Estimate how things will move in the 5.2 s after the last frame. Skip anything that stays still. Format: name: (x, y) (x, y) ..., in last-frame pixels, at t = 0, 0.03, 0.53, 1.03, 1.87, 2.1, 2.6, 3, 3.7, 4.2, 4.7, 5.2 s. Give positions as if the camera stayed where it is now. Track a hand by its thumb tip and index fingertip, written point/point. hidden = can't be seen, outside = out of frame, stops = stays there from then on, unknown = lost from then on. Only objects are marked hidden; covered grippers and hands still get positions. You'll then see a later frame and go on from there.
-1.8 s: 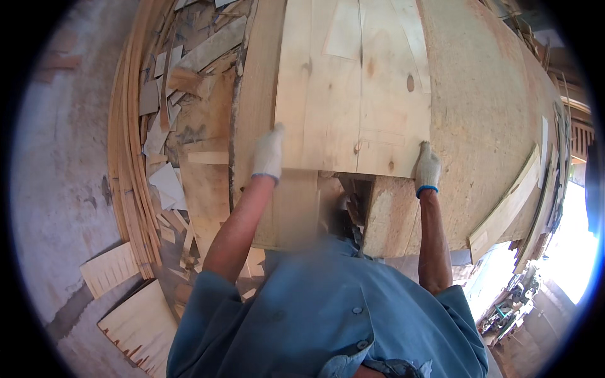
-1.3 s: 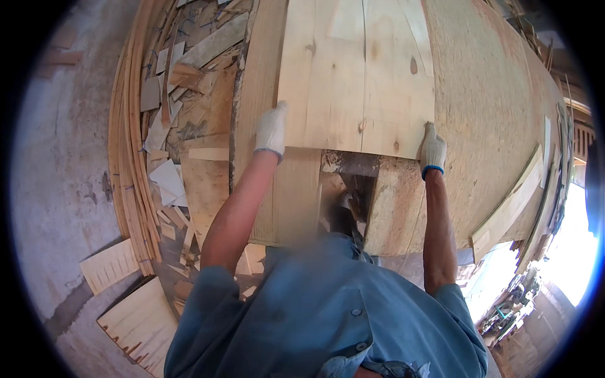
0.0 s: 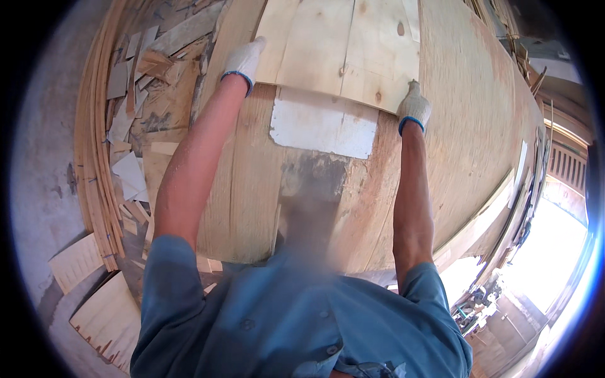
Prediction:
plywood panel with oval knot and stained back: (386, 33) (386, 33) (391, 8) (410, 85) (458, 165) (458, 165) (455, 163) (456, 184) (367, 307) (344, 349) (347, 363) (367, 293)
pale plywood panel with small knot: (304, 33) (306, 32) outside (250, 44) (434, 167) (457, 217) stops
left hand: (265, 38)/(257, 49) (266, 36)/(257, 46) (266, 13)/(254, 24) (183, 125)/(185, 141) (382, 227)/(380, 222) (385, 219)/(388, 204) (362, 184)/(352, 168) (367, 193)/(361, 186) (297, 243)/(298, 242) (254, 290)/(249, 293) (314, 308)/(297, 302) outside
right hand: (410, 89)/(411, 90) (409, 87)/(411, 87) (421, 62)/(414, 76) (428, 172)/(423, 177) (418, 233)/(416, 227) (453, 257)/(456, 254) (405, 180)/(415, 172) (427, 177)/(416, 180) (328, 306)/(330, 300) (364, 297)/(376, 287) (395, 289)/(395, 290) (395, 294)/(386, 296)

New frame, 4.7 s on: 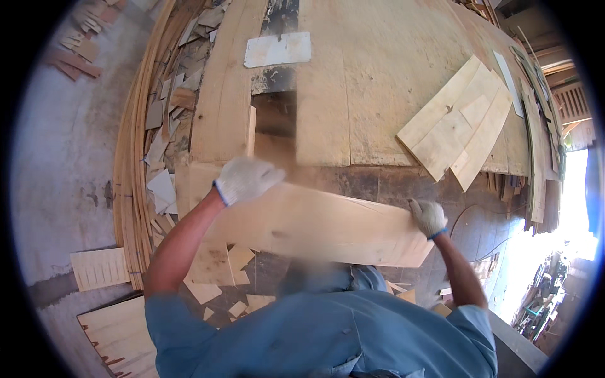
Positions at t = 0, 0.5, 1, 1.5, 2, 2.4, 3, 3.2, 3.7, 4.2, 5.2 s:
plywood panel with oval knot and stained back: (317, 227) (357, 178) (326, 155) (327, 153) (326, 153) (325, 151) (306, 149) (299, 149) (253, 182) (291, 154) (290, 128)
left hand: (277, 172)/(263, 178) outside/(216, 364) outside outside (226, 320)/(215, 270) (301, 226)/(307, 223) (296, 227)/(300, 227) (296, 229)/(297, 228) (247, 213)/(264, 204) (292, 225)/(302, 224) (290, 217)/(295, 225)
right hand: (411, 200)/(416, 210) (421, 221)/(415, 235) (387, 192)/(376, 203) (374, 197)/(366, 203) (372, 199)/(365, 204) (372, 203)/(364, 208) (364, 217)/(358, 222) (357, 227)/(353, 232) (391, 228)/(377, 213) (368, 224)/(362, 222) (349, 222)/(351, 220)

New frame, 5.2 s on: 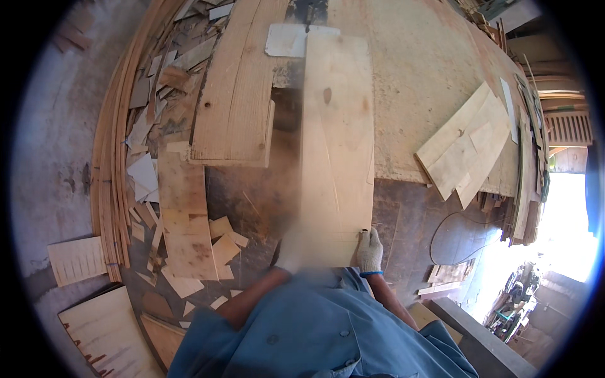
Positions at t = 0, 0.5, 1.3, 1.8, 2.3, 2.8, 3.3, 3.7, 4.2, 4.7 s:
plywood panel with oval knot and stained back: (338, 142) (339, 130) (341, 126) (338, 119) (337, 103) (336, 82) (336, 93) (337, 72) (335, 63) (337, 50)
left hand: (306, 226)/(308, 233) (314, 216)/(312, 222) (311, 217)/(311, 216) (307, 204)/(309, 207) (309, 184)/(307, 185) (302, 140)/(308, 146) (304, 168)/(304, 169) (301, 129)/(301, 131) (305, 114)/(308, 118) (307, 93)/(313, 100)
right hand: (363, 233)/(363, 230) (366, 219)/(366, 217) (372, 210)/(369, 212) (367, 202)/(365, 204) (365, 182)/(364, 185) (361, 159)/(361, 155) (361, 179)/(362, 171) (361, 146)/(360, 143) (364, 131)/(363, 129) (363, 117)/(362, 111)

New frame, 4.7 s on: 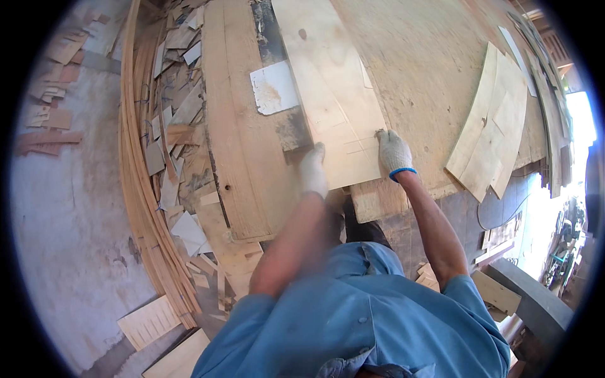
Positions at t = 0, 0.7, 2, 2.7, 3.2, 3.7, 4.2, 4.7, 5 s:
plywood panel with oval knot and stained back: (331, 80) (325, 63) (320, 52) (315, 47) (316, 46) (314, 46) (315, 45) (313, 41) (314, 37)
left hand: (320, 146)/(328, 147) (325, 156)/(328, 152) (335, 119)/(341, 121) (327, 95)/(333, 99) (326, 89)/(332, 93) (323, 80)/(328, 84) (323, 77)/(328, 81) (321, 74)/(327, 79) (318, 66)/(322, 71)
right hand: (383, 143)/(379, 136) (374, 115)/(373, 113) (363, 88)/(363, 85) (354, 68)/(355, 66) (351, 62)/(352, 61) (348, 55)/(348, 53) (348, 53)/(345, 49) (346, 51)/(346, 50) (343, 44)/(343, 42)

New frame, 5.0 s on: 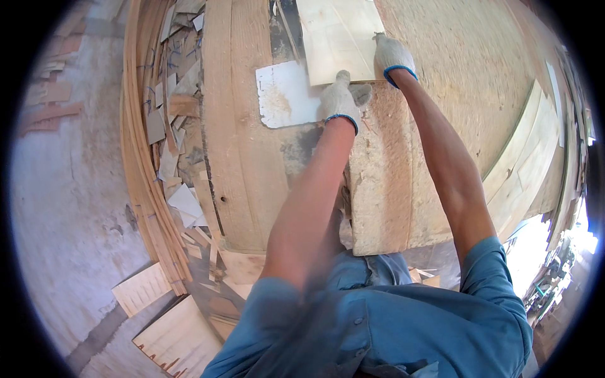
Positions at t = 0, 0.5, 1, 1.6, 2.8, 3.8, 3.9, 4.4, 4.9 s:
plywood panel with oval knot and stained back: (342, 30) (342, 19) (362, 4) (482, 128) (489, 169) (496, 172) (491, 167) (452, 182) (463, 177)
long plywood plank with pencil marks: hidden hidden hidden (564, 188) (564, 188) (565, 169) stops
left hand: (343, 72)/(346, 78) (338, 50)/(342, 53) (380, 52)/(386, 56) (434, 161)/(431, 153) (491, 216)/(488, 207) (492, 241)/(482, 238) (487, 242)/(478, 240) (453, 270)/(449, 266) (464, 260)/(457, 253)
right hand: (377, 44)/(376, 40) (373, 21)/(378, 27) (397, 20)/(401, 20) (467, 188)/(458, 201) (498, 261)/(493, 258) (570, 187)/(569, 187) (574, 160)/(574, 160) (567, 104)/(566, 107) (571, 120)/(569, 122)

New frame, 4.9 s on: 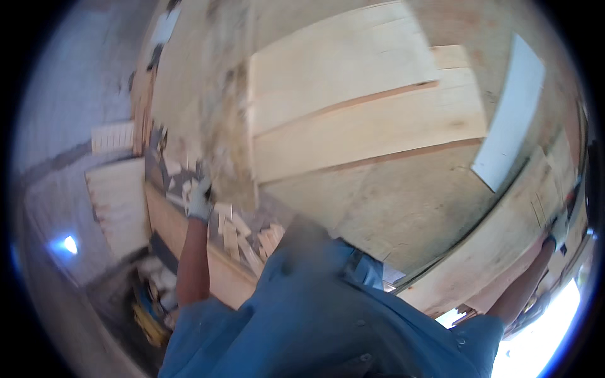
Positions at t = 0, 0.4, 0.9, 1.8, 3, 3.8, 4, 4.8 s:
plywood panel with oval knot and stained back: (227, 99) (230, 127) (231, 132) (234, 146) stops
blue and yellow tape measure: (513, 281) (490, 259) (443, 221) (292, 225) (300, 229) (343, 180) stops
left hand: (206, 182)/(210, 174) (209, 177)/(215, 170) (210, 179)/(216, 173) (219, 235)/(222, 225) (235, 243)/(241, 243) (214, 179)/(219, 178) (210, 184)/(215, 182) (210, 187)/(214, 184)
right hand: (564, 208)/(561, 214) (572, 218)/(573, 219) (414, 232)/(417, 216) (236, 239)/(244, 226) (251, 248)/(247, 232) (309, 199)/(309, 189) stops

